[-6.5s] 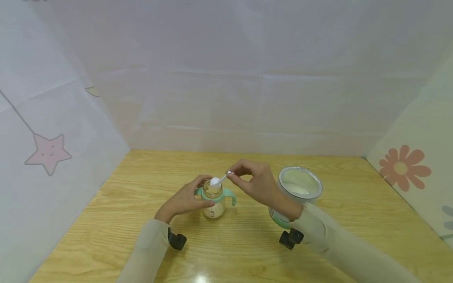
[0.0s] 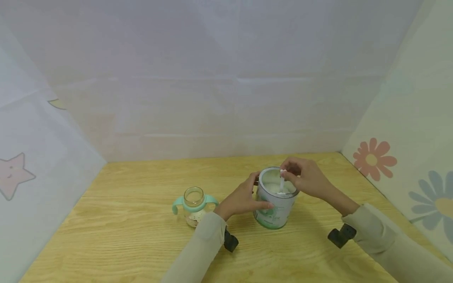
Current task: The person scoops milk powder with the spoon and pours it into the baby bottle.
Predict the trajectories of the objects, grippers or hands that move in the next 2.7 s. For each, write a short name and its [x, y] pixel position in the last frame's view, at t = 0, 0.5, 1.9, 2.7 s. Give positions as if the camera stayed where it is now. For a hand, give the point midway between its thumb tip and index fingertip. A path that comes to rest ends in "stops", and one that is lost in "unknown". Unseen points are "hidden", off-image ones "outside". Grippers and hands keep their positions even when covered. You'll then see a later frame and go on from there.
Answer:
white plastic measuring spoon: [282, 183] [284, 179] [285, 177] [286, 173]
right hand: [286, 175] [290, 167] [290, 164] [291, 155]

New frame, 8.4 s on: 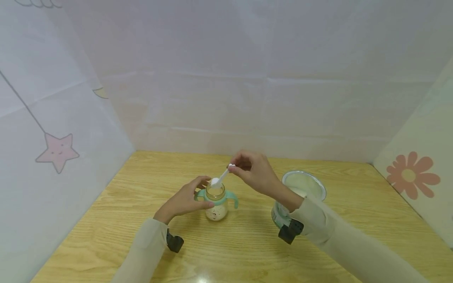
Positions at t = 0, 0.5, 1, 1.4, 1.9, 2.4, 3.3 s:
white plastic measuring spoon: [222, 176] [223, 180] [223, 185] [221, 188] [223, 191] [223, 191] [239, 178]
left hand: [218, 191] [219, 192] [219, 192] [219, 192] [220, 193] [220, 192] [229, 184]
right hand: [233, 169] [235, 178] [236, 186] [236, 194] [239, 202] [240, 200] [258, 185]

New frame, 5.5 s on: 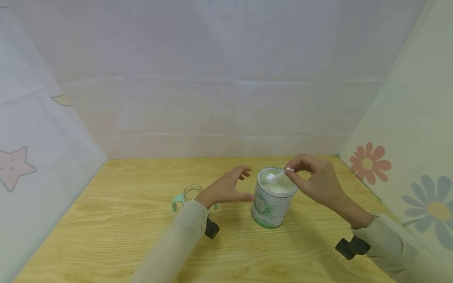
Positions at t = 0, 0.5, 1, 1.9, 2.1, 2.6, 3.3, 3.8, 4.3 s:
white plastic measuring spoon: [278, 175] [279, 179] [275, 180] [276, 185] [275, 186] [276, 187] [280, 183] [283, 178] [284, 175]
left hand: [258, 184] [264, 185] [269, 188] stops
right hand: [293, 173] [291, 176] [287, 177] [285, 181] [284, 182] [281, 183] [286, 176] [290, 166] [291, 162]

